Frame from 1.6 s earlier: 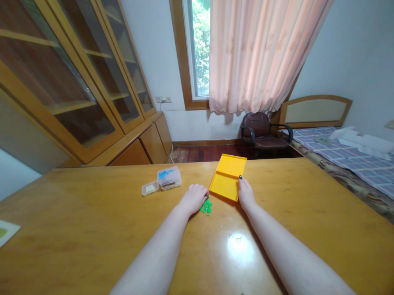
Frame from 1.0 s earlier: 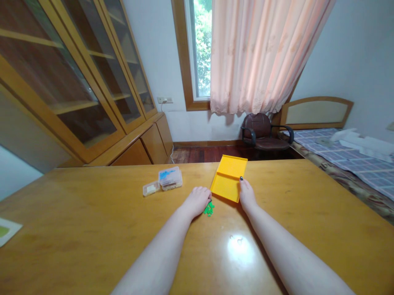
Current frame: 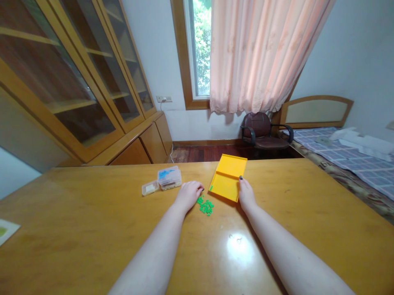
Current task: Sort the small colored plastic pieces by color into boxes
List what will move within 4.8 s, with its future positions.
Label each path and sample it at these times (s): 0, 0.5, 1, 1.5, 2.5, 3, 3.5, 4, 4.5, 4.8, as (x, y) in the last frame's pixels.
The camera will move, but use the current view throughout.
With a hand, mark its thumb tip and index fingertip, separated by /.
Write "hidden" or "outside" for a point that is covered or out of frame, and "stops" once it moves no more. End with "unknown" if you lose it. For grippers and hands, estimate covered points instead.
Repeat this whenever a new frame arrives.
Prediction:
left hand: (202, 190)/(203, 190) (203, 196)/(202, 196) (203, 189)/(203, 190) (198, 186)/(200, 186) (201, 189)/(203, 189) (201, 193)/(200, 194) (201, 193)/(199, 194) (212, 192)/(213, 189) (203, 188)/(205, 188) (212, 195)/(212, 194)

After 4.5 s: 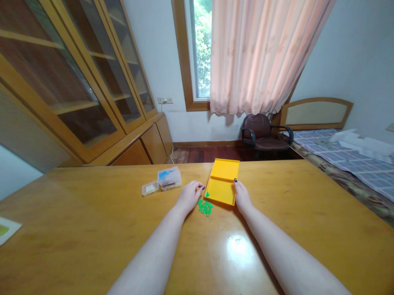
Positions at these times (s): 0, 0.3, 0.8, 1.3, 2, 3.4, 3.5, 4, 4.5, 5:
left hand: (202, 189)/(204, 189) (212, 196)/(211, 195) (199, 190)/(197, 191) (200, 194)/(197, 196) (196, 188)/(195, 189) (198, 196)/(201, 194) (199, 196)/(201, 195) (198, 192)/(197, 194) (207, 190)/(208, 189) (203, 195)/(203, 195)

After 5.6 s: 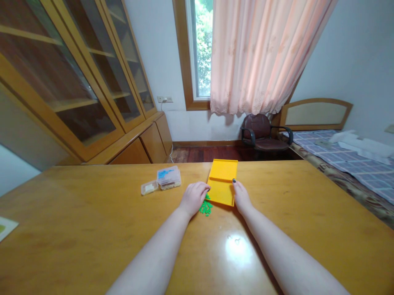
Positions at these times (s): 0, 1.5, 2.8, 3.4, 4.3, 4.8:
left hand: (206, 190)/(209, 188) (199, 190)/(201, 190) (198, 204)/(199, 204) (198, 204)/(199, 204) (205, 194)/(206, 193) (201, 201)/(202, 199)

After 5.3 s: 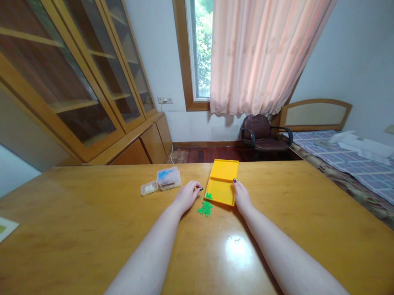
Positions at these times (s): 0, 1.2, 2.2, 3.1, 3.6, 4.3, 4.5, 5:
left hand: (200, 190)/(202, 190) (202, 197)/(200, 198) (204, 196)/(205, 196) (207, 200)/(205, 201) (206, 193)/(207, 191) (200, 201)/(200, 202) (200, 196)/(201, 197) (202, 195)/(203, 195)

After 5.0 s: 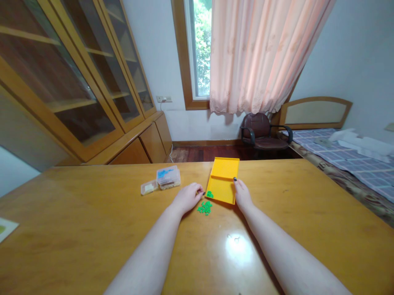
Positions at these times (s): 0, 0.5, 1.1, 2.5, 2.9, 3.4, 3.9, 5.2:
left hand: (202, 194)/(203, 194) (201, 198)/(200, 200) (206, 189)/(206, 190) (205, 189)/(203, 189) (204, 192)/(206, 190) (209, 205)/(209, 201) (207, 204)/(208, 201) (207, 197)/(207, 196)

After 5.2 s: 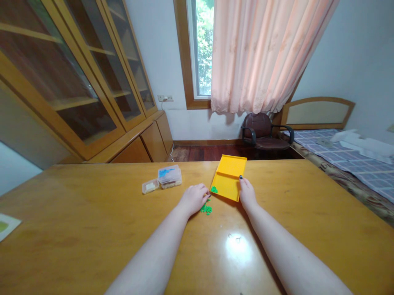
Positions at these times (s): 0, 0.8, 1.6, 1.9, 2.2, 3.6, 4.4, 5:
left hand: (208, 196)/(208, 196) (209, 191)/(210, 188) (203, 195)/(201, 196) (202, 194)/(200, 193) (205, 192)/(205, 191) (203, 198)/(204, 197) (208, 190)/(209, 190) (205, 200)/(202, 201)

